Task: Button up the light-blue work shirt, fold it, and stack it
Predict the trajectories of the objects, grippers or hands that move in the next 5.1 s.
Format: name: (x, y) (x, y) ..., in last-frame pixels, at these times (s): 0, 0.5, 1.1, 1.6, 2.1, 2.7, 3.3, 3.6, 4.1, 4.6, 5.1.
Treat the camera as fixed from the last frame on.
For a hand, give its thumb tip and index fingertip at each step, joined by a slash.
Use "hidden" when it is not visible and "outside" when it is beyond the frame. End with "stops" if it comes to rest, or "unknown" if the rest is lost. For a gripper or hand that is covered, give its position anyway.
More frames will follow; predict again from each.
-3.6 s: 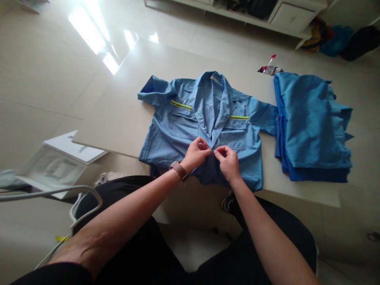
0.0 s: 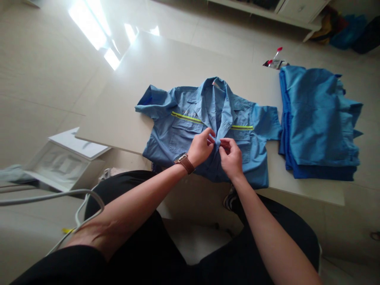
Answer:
left hand: (211, 145)/(216, 139) (217, 146)/(214, 139) (218, 146)/(214, 138) (215, 145)/(213, 138) (215, 145)/(212, 138) (217, 142)/(215, 144) (217, 140)/(215, 141) (218, 142)/(215, 141) (217, 146)/(215, 139) (210, 149)/(215, 144) (211, 159)/(211, 158)

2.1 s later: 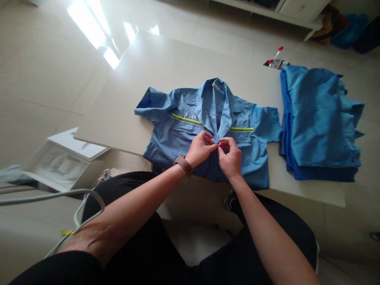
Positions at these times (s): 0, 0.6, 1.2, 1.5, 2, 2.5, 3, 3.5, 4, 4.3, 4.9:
left hand: (216, 146)/(212, 140) (217, 143)/(216, 145) (217, 142)/(215, 142) (219, 143)/(216, 143) (218, 147)/(216, 140) (211, 151)/(215, 145) (211, 160)/(211, 159) (208, 146)/(216, 137) (214, 138)/(217, 133) (215, 137)/(217, 136) (216, 134)/(219, 135)
right hand: (219, 146)/(218, 142) (219, 145)/(219, 143) (221, 142)/(220, 145) (222, 142)/(221, 145) (222, 141)/(222, 145) (216, 145)/(219, 148) (217, 144)/(223, 142) (218, 145)/(224, 139) (221, 146)/(223, 139) (222, 148)/(224, 136) (223, 143)/(221, 133)

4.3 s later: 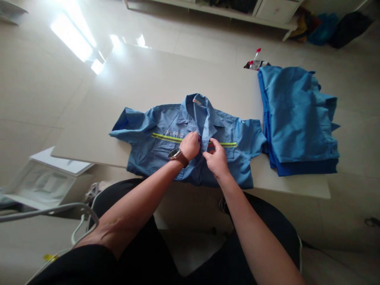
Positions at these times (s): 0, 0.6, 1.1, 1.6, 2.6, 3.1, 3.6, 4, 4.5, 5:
light-blue work shirt: (192, 153) (194, 154) (195, 155) (195, 155) (196, 155) (196, 155) (191, 155) (189, 152) (184, 146) (184, 137)
left hand: (197, 141)/(199, 141) (196, 139)/(198, 139) (195, 140)/(198, 141) (202, 140)/(201, 142) (201, 145)/(204, 137) (195, 140)/(196, 135) (157, 143)/(153, 129) (132, 129)/(126, 118) (137, 97)/(131, 88) (157, 127)/(151, 113)
right hand: (204, 153)/(204, 140) (203, 148)/(201, 137) (202, 143)/(196, 140) (202, 143)/(198, 139) (205, 141)/(207, 142) (202, 143)/(205, 139) (206, 155)/(206, 144) (208, 148)/(208, 138) (206, 112)/(205, 105) (215, 134)/(215, 122)

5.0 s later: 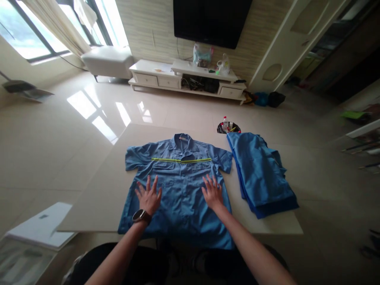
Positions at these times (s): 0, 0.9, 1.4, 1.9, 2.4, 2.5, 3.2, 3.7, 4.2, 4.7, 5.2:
light-blue work shirt: (180, 188) (180, 188) (180, 188) (179, 190) (178, 192) (178, 192) (179, 192) (176, 194) (177, 194) (179, 194) (181, 194)
left hand: (160, 188)/(156, 177) (138, 228)/(136, 217) (145, 215)/(136, 206) unknown
right hand: (204, 188)/(203, 178) (227, 248)/(223, 232) (240, 191)/(237, 193) (234, 172)/(232, 173) (217, 173)/(215, 171) (206, 183)/(204, 180) (217, 192)/(207, 183) (207, 198)/(204, 187) stops

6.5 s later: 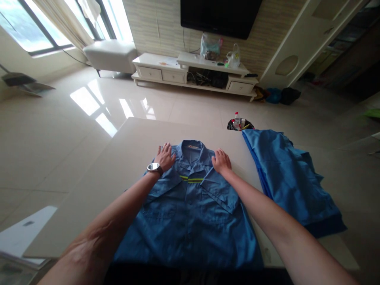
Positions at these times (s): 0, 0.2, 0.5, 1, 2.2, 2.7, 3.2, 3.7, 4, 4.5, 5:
light-blue work shirt: (189, 207) (189, 207) (189, 207) (189, 207) (189, 207) (189, 207) (187, 207) (201, 260) (199, 281) (201, 281) outside
left hand: (176, 155)/(173, 146) (186, 153)/(184, 143) (187, 154)/(185, 146) (186, 149)/(186, 140) (190, 159)/(186, 148) (139, 203)/(134, 192) unknown
right hand: (211, 158)/(211, 151) (201, 157)/(199, 149) (202, 157)/(201, 149) (196, 152)/(198, 143) (194, 162)/(198, 151) (226, 208)/(222, 201) (247, 275)/(247, 266) outside/(279, 276) outside outside outside

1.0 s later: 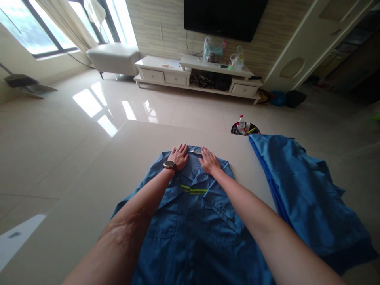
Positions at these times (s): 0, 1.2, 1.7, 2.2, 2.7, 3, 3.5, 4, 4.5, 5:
light-blue work shirt: (191, 219) (191, 219) (191, 219) (189, 223) outside outside outside outside outside outside
left hand: (188, 155)/(187, 145) (192, 167)/(188, 154) (131, 222)/(127, 207) unknown
right hand: (199, 158)/(200, 149) (196, 170)/(201, 158) (235, 230)/(229, 220) outside outside outside outside outside outside unknown

